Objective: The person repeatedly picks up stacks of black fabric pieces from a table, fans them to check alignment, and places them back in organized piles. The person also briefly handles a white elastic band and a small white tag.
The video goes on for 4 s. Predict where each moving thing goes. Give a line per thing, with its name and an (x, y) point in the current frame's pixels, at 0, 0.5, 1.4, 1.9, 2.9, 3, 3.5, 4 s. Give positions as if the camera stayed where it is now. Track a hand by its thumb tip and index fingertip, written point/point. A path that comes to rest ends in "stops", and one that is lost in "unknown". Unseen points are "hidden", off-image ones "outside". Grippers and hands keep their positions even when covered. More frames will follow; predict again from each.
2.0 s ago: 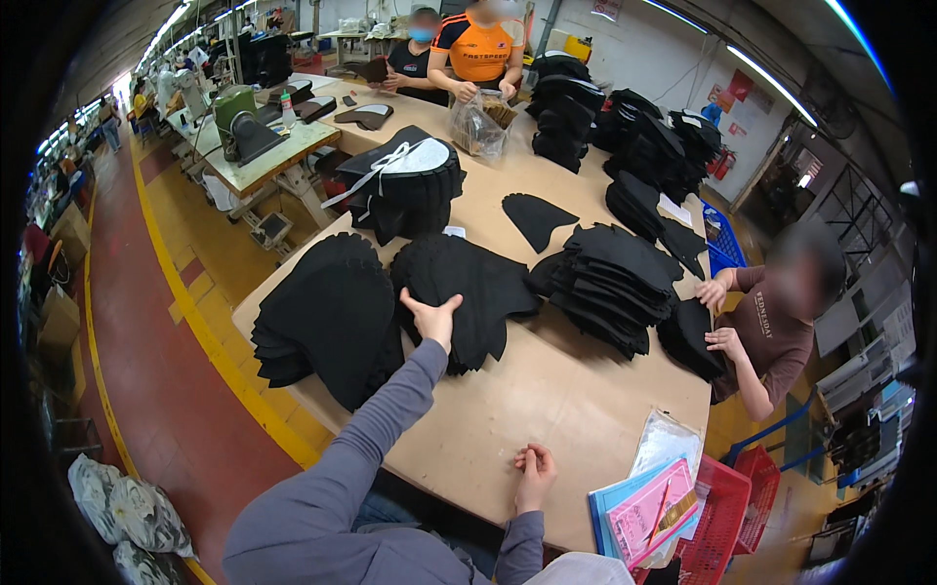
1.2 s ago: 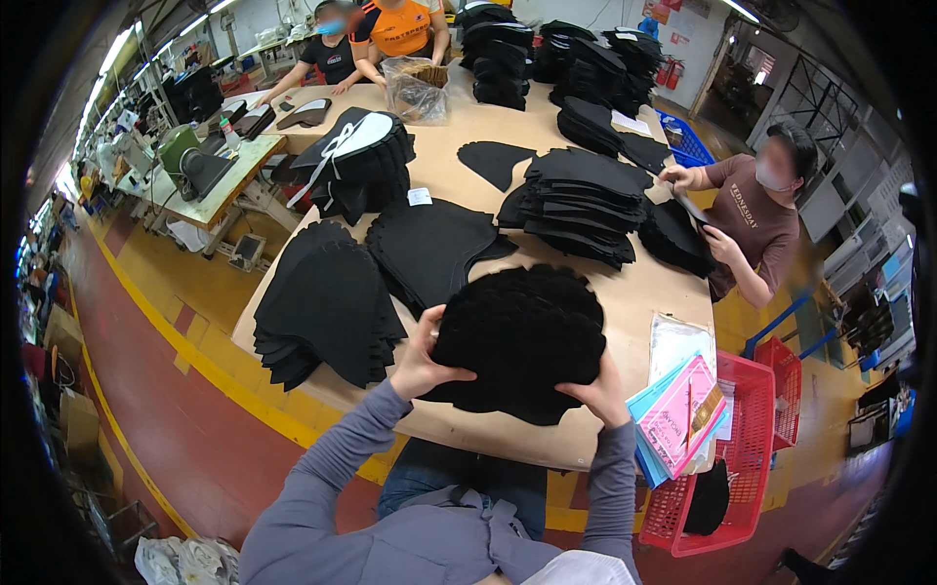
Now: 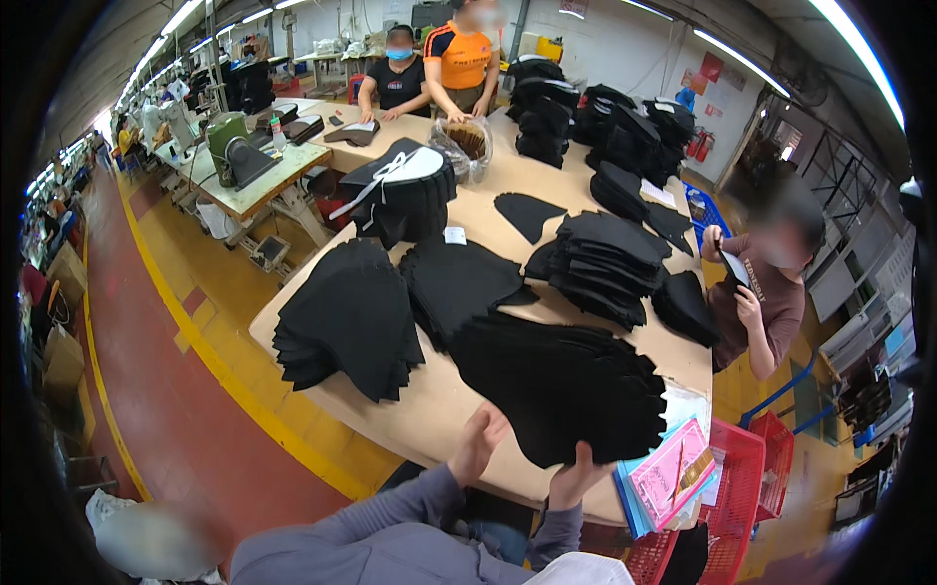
stack of black fabric pieces: (564, 388) (511, 408) (522, 406) (536, 426) (556, 430) (536, 454) (563, 434) (545, 435)
left hand: (481, 411)/(490, 390) (511, 422)/(500, 394) (479, 401)/(475, 371) (480, 399)/(487, 375) (527, 427)/(531, 399) (516, 424)/(523, 407) (527, 396)/(514, 364) (450, 291)/(414, 291)
right hand: (579, 439)/(604, 421) (609, 453)/(607, 435) (440, 436)/(484, 375) (544, 463)/(576, 441) (567, 463)/(590, 447) (567, 466)/(579, 451) (585, 466)/(589, 456) (573, 462)/(576, 462)

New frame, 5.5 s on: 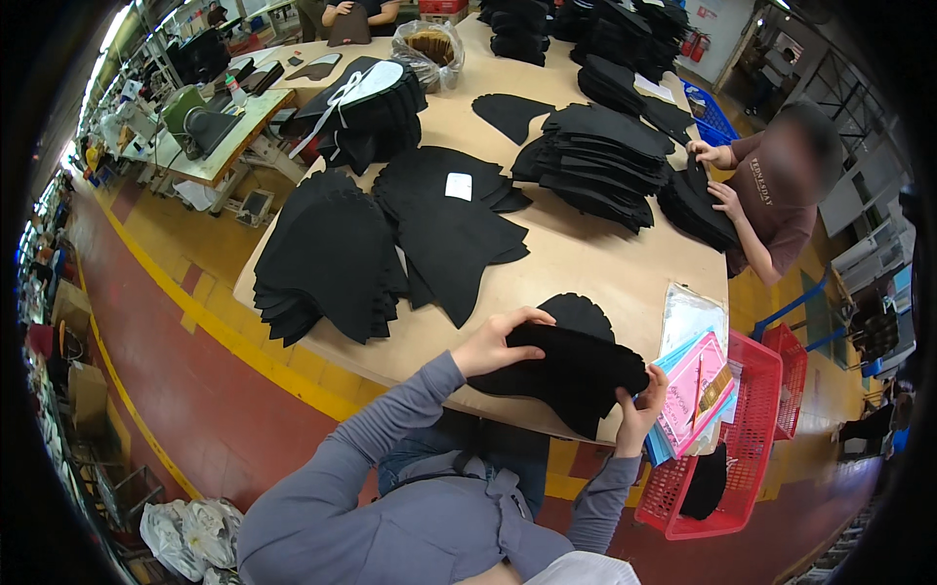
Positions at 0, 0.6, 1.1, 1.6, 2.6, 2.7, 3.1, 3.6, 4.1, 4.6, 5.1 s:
stack of black fabric pieces: (574, 314) (574, 314) (567, 362) (546, 363) (538, 349) (544, 340) (531, 330) (538, 372) (530, 359) (536, 359) (528, 370)
stack of black fabric pieces: (574, 369) (565, 370) (576, 339) (546, 361) hidden hidden hidden hidden hidden hidden hidden
left hand: (541, 358)/(551, 322) (539, 373)/(545, 340) (538, 334)/(529, 301) (550, 335)/(534, 331) (515, 353)/(529, 294) (503, 341)/(492, 288) (504, 355)/(498, 318) (536, 378)/(538, 327) (531, 369)/(535, 311) (538, 374)/(542, 340) (508, 359)/(506, 342)
right hand: (604, 392)/(637, 364) (583, 411)/(622, 379) (603, 385)/(623, 366) (576, 382)/(584, 374) (547, 378)/(573, 348) (547, 373)/(575, 349) (572, 393)/(598, 359) (644, 391)/(644, 360) (614, 363)/(603, 331) (603, 365)/(589, 341) (600, 362)/(579, 338)

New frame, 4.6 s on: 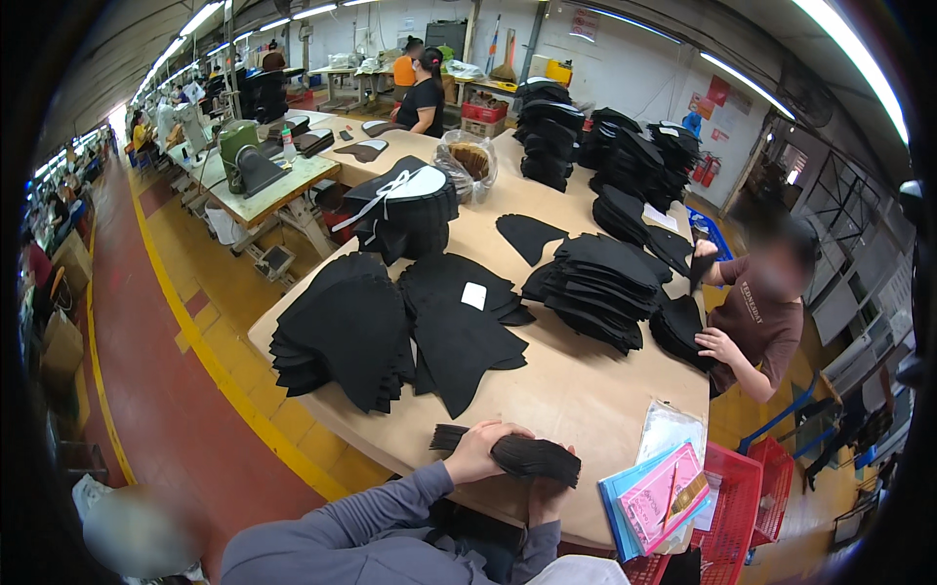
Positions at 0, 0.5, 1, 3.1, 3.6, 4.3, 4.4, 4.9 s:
stack of black fabric pieces: (520, 455) (511, 464) (512, 466) (520, 453) (505, 462) (497, 452) (505, 454) (557, 455)
left hand: (521, 466)/(528, 437) (495, 450)/(495, 435) (495, 448)/(494, 437) (494, 479)/(492, 437) (486, 466)/(483, 444) (477, 459)/(472, 436) (479, 458)/(481, 440) (514, 536)/(496, 472)
right hand: (581, 469)/(570, 447) (578, 466)/(561, 444) (577, 462)/(557, 442) (583, 477)/(618, 452) (500, 490)/(538, 437) (523, 502)/(556, 484) (519, 504)/(539, 481) (546, 481)/(570, 478)

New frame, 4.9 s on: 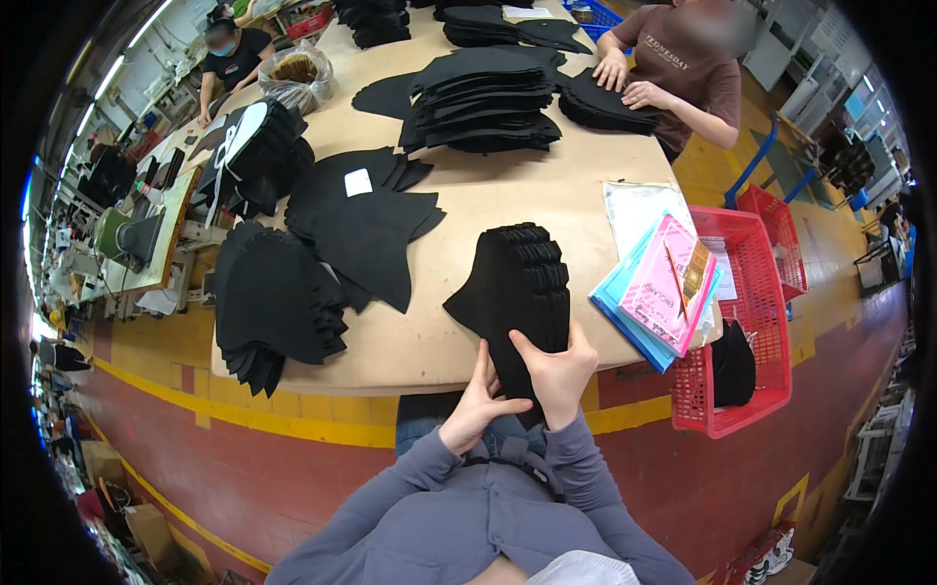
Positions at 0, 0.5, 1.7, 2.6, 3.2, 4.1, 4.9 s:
stack of black fabric pieces: (515, 297) (460, 298) (460, 299) (473, 294) (478, 292) (489, 290) (438, 301)
left hand: (526, 404)/(478, 342) (509, 398)/(470, 331) (486, 384)/(472, 336) stops
right hand: (521, 332)/(547, 314) (463, 363)/(489, 309) (498, 334)/(496, 314) (495, 340)/(494, 315) (487, 335)/(495, 308) (499, 333)/(499, 309) (580, 323)/(588, 323)

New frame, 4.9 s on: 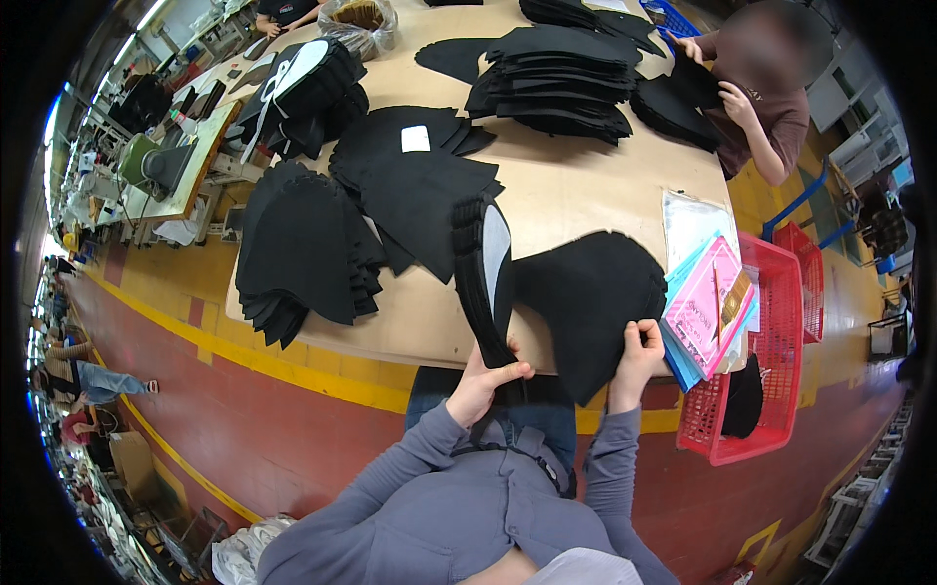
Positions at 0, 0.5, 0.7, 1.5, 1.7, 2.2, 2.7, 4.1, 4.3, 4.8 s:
stack of black fabric pieces: (485, 278) (491, 269) (495, 270) (494, 269) (514, 277) (571, 297) (555, 276) (563, 298) (548, 298) (551, 320)
black fabric piece: hidden hidden hidden (713, 266) (693, 306) stops
left hand: (525, 368)/(515, 337) (510, 353)/(509, 328) (511, 358)/(510, 325) (527, 368)/(515, 334) (544, 368)/(511, 312) (581, 359)/(535, 313) (546, 330)/(533, 312) (528, 319)/(522, 268) (519, 311)/(512, 257) (514, 318)/(513, 279)
right hand: (621, 326)/(629, 327) (513, 326)/(530, 287) (508, 327)/(527, 287) (725, 320)/(746, 300) (717, 345)/(745, 337) (633, 348)/(646, 342) (574, 323)/(612, 290) (579, 333)/(622, 293) (576, 331)/(607, 289) (585, 335)/(592, 322)

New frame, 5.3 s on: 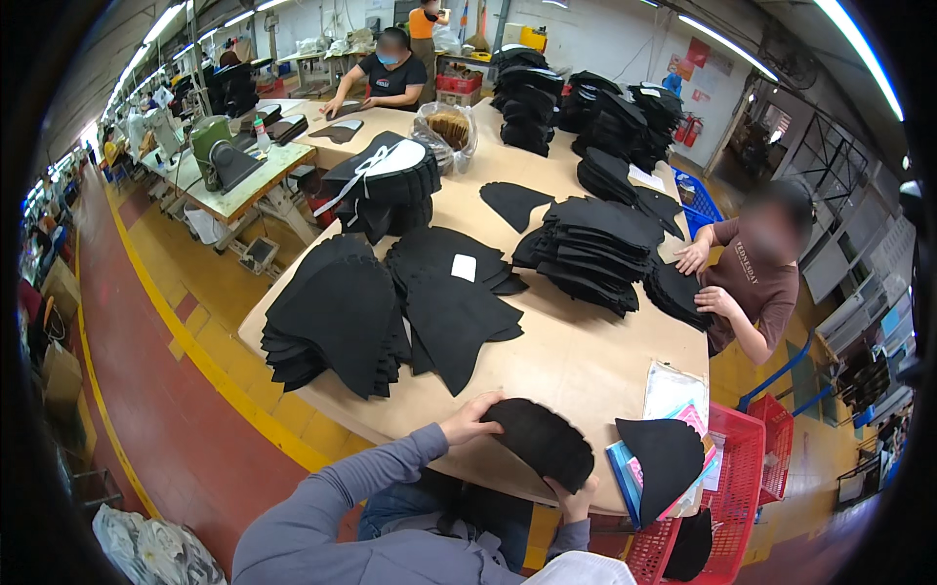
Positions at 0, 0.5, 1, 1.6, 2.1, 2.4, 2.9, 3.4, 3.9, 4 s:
stack of black fabric pieces: (542, 440) (546, 430) (552, 409) (537, 396) (526, 391) (533, 393) (533, 400) stops
left hand: (502, 432)/(514, 405) (516, 411)/(521, 377) (512, 489)/(512, 436) (521, 475)/(515, 421) (508, 470)/(507, 438) (512, 469)/(509, 435) (511, 466)/(507, 436) stops
right hand: (549, 472)/(559, 458) (540, 472)/(554, 468) (533, 449)/(545, 448) (498, 456)/(522, 440) (531, 432)/(565, 404) (521, 433)/(560, 403) (534, 439)/(547, 421) (544, 441)/(553, 422) (534, 440)/(541, 429) (529, 439)/(538, 430)

